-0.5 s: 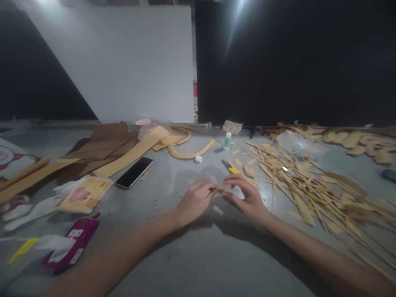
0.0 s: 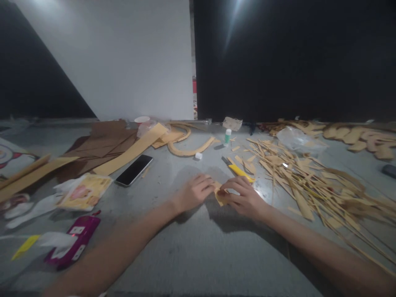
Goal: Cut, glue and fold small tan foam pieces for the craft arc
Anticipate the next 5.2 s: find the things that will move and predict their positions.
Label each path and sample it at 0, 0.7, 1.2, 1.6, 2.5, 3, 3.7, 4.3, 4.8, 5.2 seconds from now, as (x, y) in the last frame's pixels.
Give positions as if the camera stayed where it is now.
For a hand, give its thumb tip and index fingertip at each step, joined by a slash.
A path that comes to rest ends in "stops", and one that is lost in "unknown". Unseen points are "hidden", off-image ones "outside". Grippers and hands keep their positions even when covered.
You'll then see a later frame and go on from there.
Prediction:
small tan foam piece: (220, 195) (214, 195) (215, 189) (215, 195) (216, 195) (218, 196) (224, 179) (217, 185) stops
small green and white glue bottle: (228, 136) (228, 136) (228, 136) (228, 136) (228, 136) (228, 136) (228, 137) (226, 135) (227, 160) (226, 154)
left hand: (212, 190)/(218, 192) (205, 190)/(219, 189) (205, 189)/(218, 189) (205, 193)/(218, 190) (206, 193)/(216, 189) (209, 183)/(207, 184) (216, 168)/(214, 168) (214, 181)/(215, 173) (216, 202)/(216, 191) (215, 203)/(216, 193)
right hand: (226, 197)/(217, 198) (213, 215)/(207, 192) (214, 216)/(207, 197) (219, 222)/(210, 197) (227, 212)/(216, 197) (234, 157)/(230, 156) (223, 142)/(227, 138) (223, 138)/(224, 139) (221, 167)/(229, 169) (220, 162)/(226, 161)

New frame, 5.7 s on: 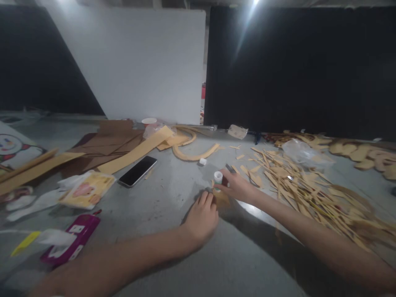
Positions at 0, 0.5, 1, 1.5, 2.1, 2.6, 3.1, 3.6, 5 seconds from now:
small green and white glue bottle: (217, 179) (218, 171) (222, 180) (214, 171) (223, 171) (226, 182) (228, 194) (217, 192) (216, 169)
left hand: (216, 211)/(216, 209) (215, 211)/(216, 204) (217, 210)/(214, 211) (215, 210)/(215, 206) (216, 210)/(216, 204) (223, 226)/(220, 213) (225, 232)/(221, 218) (226, 235)/(222, 222) (224, 230)/(222, 220)
right hand: (215, 185)/(218, 181) (216, 177)/(219, 174) (219, 186)/(221, 183) (213, 177)/(215, 173) (221, 177)/(223, 174) (224, 187)/(226, 184) (225, 202)/(227, 197) (216, 199)/(216, 193) (216, 175)/(217, 172)

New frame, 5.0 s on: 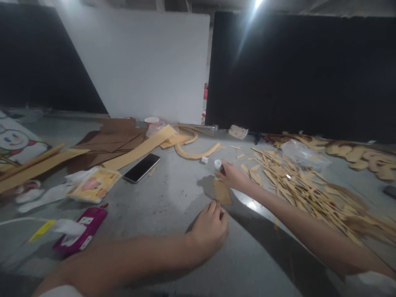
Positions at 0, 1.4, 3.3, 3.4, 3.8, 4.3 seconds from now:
small green and white glue bottle: (218, 167) (248, 149) (232, 147) stops
left hand: (225, 224)/(222, 215) (224, 222)/(222, 218) (217, 177)/(218, 178) (216, 178)/(216, 178) (217, 177)/(218, 178) (219, 178)/(219, 178)
right hand: (217, 173)/(219, 170) (253, 144)/(255, 146) (241, 202)/(240, 197) (242, 203)/(240, 198) (243, 203)/(242, 200) (245, 204)/(242, 200)

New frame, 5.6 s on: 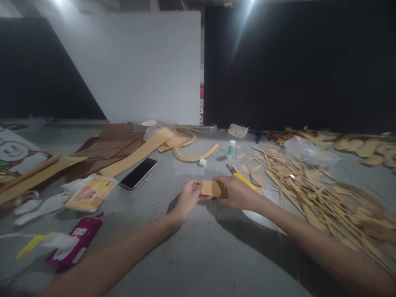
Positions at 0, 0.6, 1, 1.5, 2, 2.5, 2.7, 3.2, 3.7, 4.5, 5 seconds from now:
left hand: (205, 181)/(201, 185) (216, 202)/(213, 182) (214, 196)/(211, 184) (209, 192)/(208, 185) (209, 192)/(207, 187) (208, 192)/(207, 188) (208, 192)/(209, 187) (212, 194)/(211, 191) (210, 191)/(211, 188) (211, 193)/(210, 184) (210, 192)/(210, 184)
right hand: (217, 201)/(212, 185) (218, 198)/(215, 189) (217, 200)/(213, 190) (219, 199)/(212, 185) (218, 196)/(215, 195) (219, 197)/(215, 187) (218, 195)/(216, 187) (216, 195)/(214, 187) (218, 190)/(216, 181) (217, 187)/(217, 181) (217, 186)/(216, 181)

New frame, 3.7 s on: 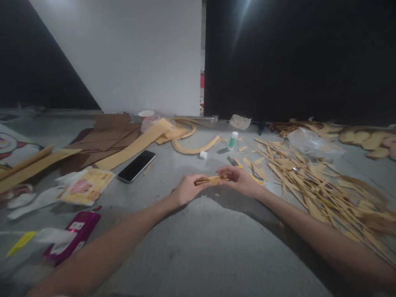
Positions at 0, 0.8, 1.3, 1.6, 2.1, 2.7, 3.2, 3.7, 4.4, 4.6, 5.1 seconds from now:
left hand: (211, 184)/(211, 181) (212, 186)/(211, 177) (211, 186)/(211, 177) (212, 185)/(211, 181) (212, 183)/(211, 183) (211, 179)/(210, 182) (211, 180)/(210, 183) (217, 187)/(212, 196) (217, 185)/(210, 196) (216, 182)/(211, 194) (217, 183)/(215, 192)
right hand: (219, 184)/(217, 174) (218, 180)/(218, 174) (218, 180)/(217, 174) (216, 181)/(216, 176) (216, 180)/(216, 175) (221, 176)/(221, 171) (221, 175)/(221, 172) (216, 183)/(215, 178) (219, 180)/(219, 173) (219, 177)/(219, 174) (218, 173)/(224, 183)

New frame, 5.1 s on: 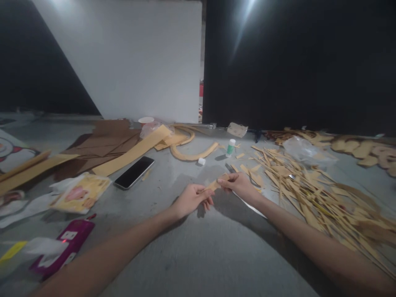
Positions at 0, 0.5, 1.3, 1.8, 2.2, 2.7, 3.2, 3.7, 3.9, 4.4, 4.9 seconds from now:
yellow utility knife: (232, 169) (232, 169) (232, 169) (232, 169) (232, 169) (239, 179) (224, 197) (224, 197) (224, 198) (225, 200) (232, 208)
left hand: (216, 190)/(213, 199) (214, 190)/(212, 198) (208, 181)/(207, 191) (204, 180)/(204, 188) (214, 208)/(214, 196) (204, 198)/(215, 196) (206, 198)/(216, 190) stops
right hand: (217, 180)/(222, 190) (221, 175)/(224, 185) (221, 176)/(223, 182) (221, 179)/(223, 182) (220, 187)/(220, 187) (252, 195)/(242, 181) (235, 213)/(227, 196) (232, 216)/(226, 197) (234, 217)/(226, 198) (237, 218)/(228, 199) (245, 228)/(233, 207)

